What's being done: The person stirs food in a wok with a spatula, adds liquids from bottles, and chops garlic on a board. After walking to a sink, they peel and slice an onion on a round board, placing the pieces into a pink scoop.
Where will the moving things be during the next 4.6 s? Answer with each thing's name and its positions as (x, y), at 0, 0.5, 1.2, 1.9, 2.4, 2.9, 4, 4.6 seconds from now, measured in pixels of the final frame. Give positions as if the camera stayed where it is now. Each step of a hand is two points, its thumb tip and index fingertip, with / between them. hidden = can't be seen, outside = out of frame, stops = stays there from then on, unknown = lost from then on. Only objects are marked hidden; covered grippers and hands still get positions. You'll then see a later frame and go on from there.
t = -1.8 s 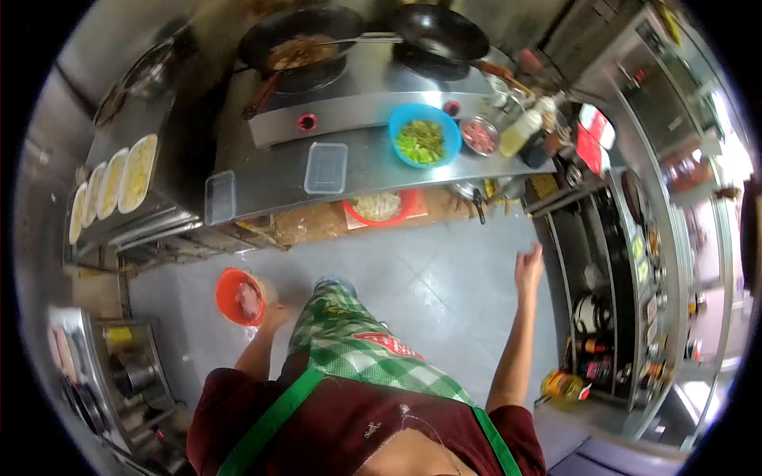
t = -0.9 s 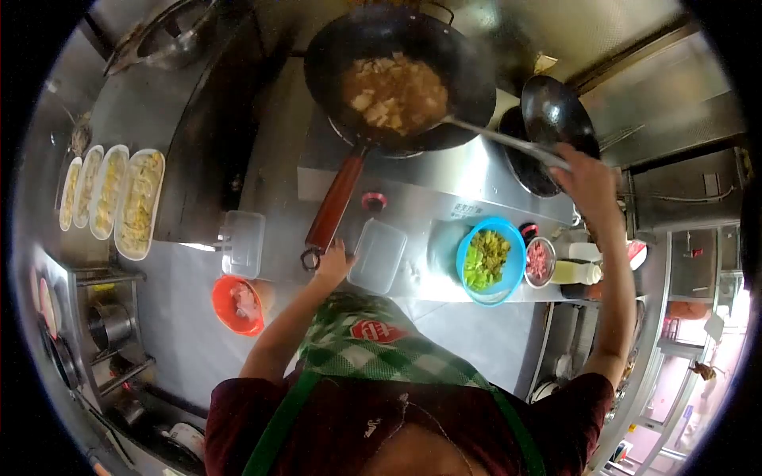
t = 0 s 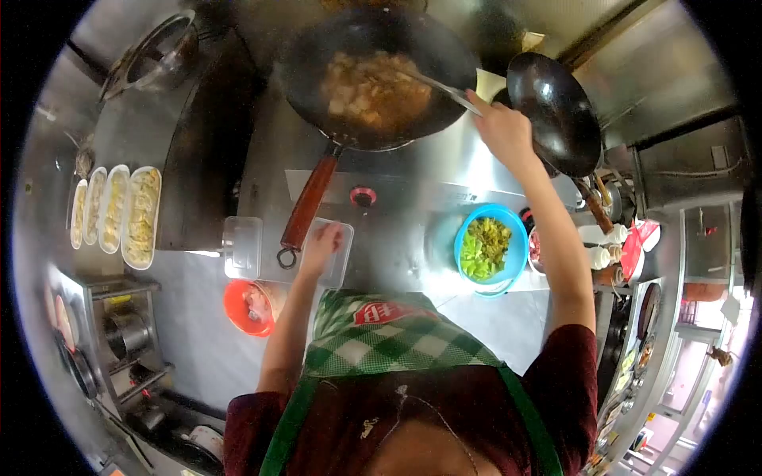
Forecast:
long metal spatula: (438, 87) (443, 111) (415, 99) (448, 101) (448, 97) (457, 114) (423, 125) (423, 125)
squeeze bottle of yellow oil: (601, 257) (601, 257) (601, 257) (601, 257) (601, 257) (601, 257) (601, 257) (651, 275)
left hand: (335, 224)/(340, 231) (294, 198)/(314, 197) (282, 192)/(302, 194) (241, 196)/(246, 193) (339, 97)/(338, 65) (369, 116)/(374, 77) (209, 295)/(212, 295) (268, 348)/(272, 354)
right hand: (471, 118)/(467, 93) (494, 152)/(491, 126) (473, 139)/(465, 110) (498, 129)/(502, 129) (510, 148)/(506, 138) (526, 169)/(520, 156) (577, 260)/(588, 272) (654, 263)/(669, 262)

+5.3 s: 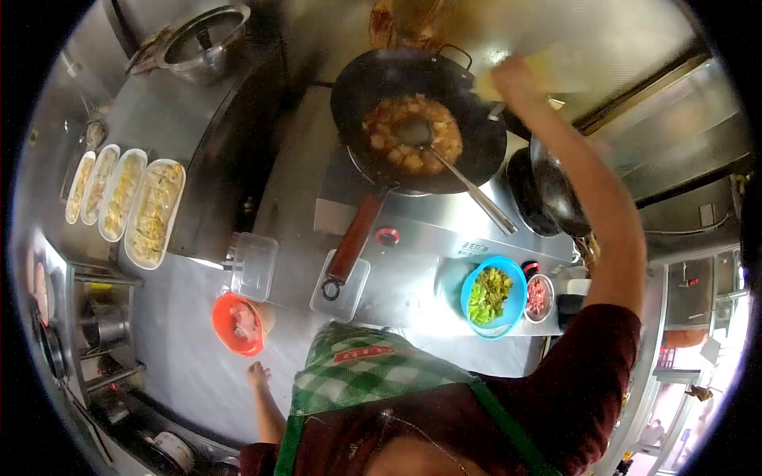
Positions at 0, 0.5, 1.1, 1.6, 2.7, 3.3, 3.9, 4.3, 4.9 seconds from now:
squeeze bottle of yellow oil: (530, 74) (512, 64) (543, 109) (606, 222) (561, 308) stops
dark sauce squeeze bottle with tan cap: (571, 305) (571, 305) (571, 305) (571, 305) (576, 292) (641, 283) (534, 142) (547, 124) (623, 222)
left hand: (257, 359)/(259, 364) (249, 336)/(253, 340) (256, 350)/(258, 351) (274, 326)/(275, 328) (341, 362)/(340, 364) (331, 378)/(331, 379) (300, 369)/(302, 368) (291, 368)/(293, 366) (294, 327)/(296, 328)
right hand: (506, 82)/(506, 81) (494, 74)/(493, 72) (516, 115)/(512, 110) (609, 209)/(630, 209) (585, 301)/(591, 302) (643, 291)/(654, 286) (532, 149)/(529, 131) (531, 131)/(528, 121) (654, 214)/(658, 201)

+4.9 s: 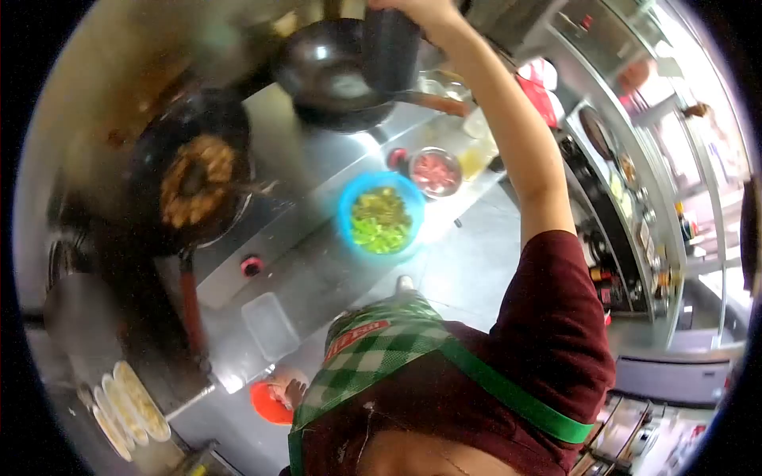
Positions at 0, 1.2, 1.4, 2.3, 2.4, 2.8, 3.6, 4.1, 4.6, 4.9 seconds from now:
squeeze bottle of yellow oil: (476, 158) (476, 158) (477, 152) (500, 151) stops
dark sauce squeeze bottle with tan cap: (391, 42) (490, 129) stops
left hand: (289, 377)/(293, 376) (481, 173)/(469, 156) (493, 160)/(477, 142) (411, 209)/(409, 210) (388, 203)/(385, 201) (366, 247)/(359, 244) (316, 333)/(313, 329) (309, 329)/(306, 324) (361, 268)/(355, 264) (356, 267)/(353, 263)
right hand: outside (531, 161)/(539, 152) (506, 166)/(520, 155) (464, 182)/(463, 182) (464, 180)/(464, 182) (399, 165)/(400, 161) (405, 161)/(404, 156) (501, 190)/(509, 189) (491, 155)/(509, 152) (487, 149)/(506, 146)

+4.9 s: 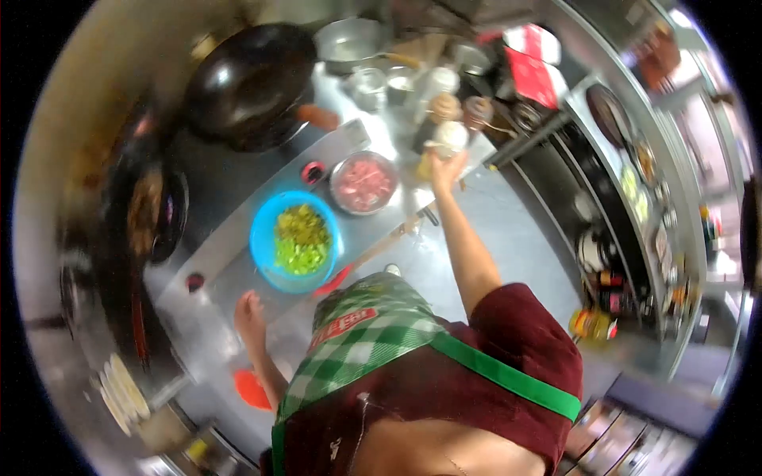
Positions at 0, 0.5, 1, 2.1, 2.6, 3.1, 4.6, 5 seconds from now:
squeeze bottle of yellow oil: (443, 145) (446, 145) (432, 159) (443, 150) stops
left hand: (253, 298)/(254, 292) (271, 273)/(273, 267) (254, 300)/(255, 295) (557, 194)/(553, 194) (529, 115)/(526, 114) (528, 122)/(526, 119) (536, 124)/(533, 126) (547, 120)/(546, 123)
right hand: (426, 148)/(455, 142) (435, 146)/(455, 141) (421, 149)/(441, 136) (539, 305)/(538, 304) (542, 293)/(538, 296) (538, 132)/(535, 131) (536, 131)/(534, 128) (545, 156)/(543, 153)

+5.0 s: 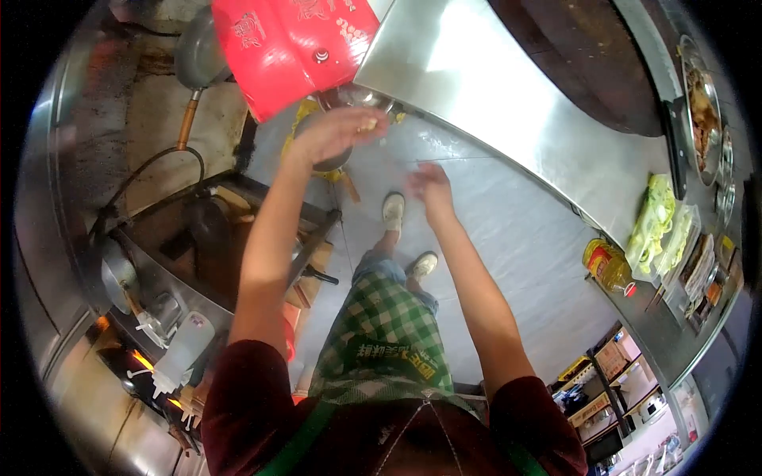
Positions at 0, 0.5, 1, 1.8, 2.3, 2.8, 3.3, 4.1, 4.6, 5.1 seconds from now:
cleaver with black handle: (661, 89) (661, 89) hidden (631, 82) (706, 179) (676, 144) (704, 74) hidden hidden hidden
garlic cloves: (368, 124) (630, 65) (644, 73) (696, 126) (718, 158) (728, 158) hidden (327, 439) (184, 449) hidden
left hand: (370, 122)/(382, 117) (652, 97)/(660, 83) (614, 176)/(604, 128) (515, 141)/(516, 154) (646, 74)/(606, 14) (676, 95)/(606, 25) unknown
right hand: (422, 181)/(419, 167) (664, 156)/(675, 140) (699, 264)/(717, 258) (610, 211)/(616, 202) (667, 273)/(659, 253) (598, 304)/(598, 266) (683, 185)/(706, 155) outside outside (180, 432)/(173, 426)

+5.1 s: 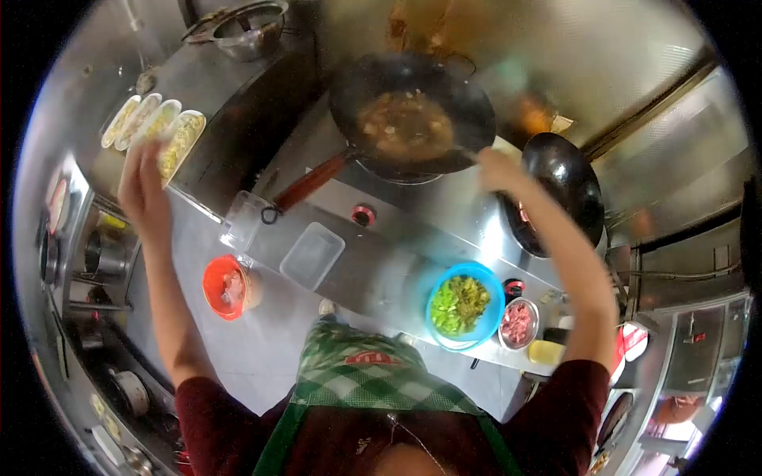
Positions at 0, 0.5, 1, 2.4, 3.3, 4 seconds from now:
long metal spatula: (464, 152) (453, 111) (455, 118) (444, 93) (446, 151) (419, 174)
black wok with red-brown handle: (411, 115) (411, 115) (411, 115) (411, 115) (409, 114) (426, 119)
left hand: (148, 152)/(158, 136) (259, 336)/(263, 336) (241, 316)/(244, 316) (248, 323)/(256, 327) (315, 184)/(326, 199) (320, 263)/(327, 252)
right hand: (480, 176)/(480, 160) (484, 111)/(493, 112) (478, 137)/(482, 131) (484, 108)/(467, 90) (470, 193)/(470, 171) (540, 380)/(545, 389)

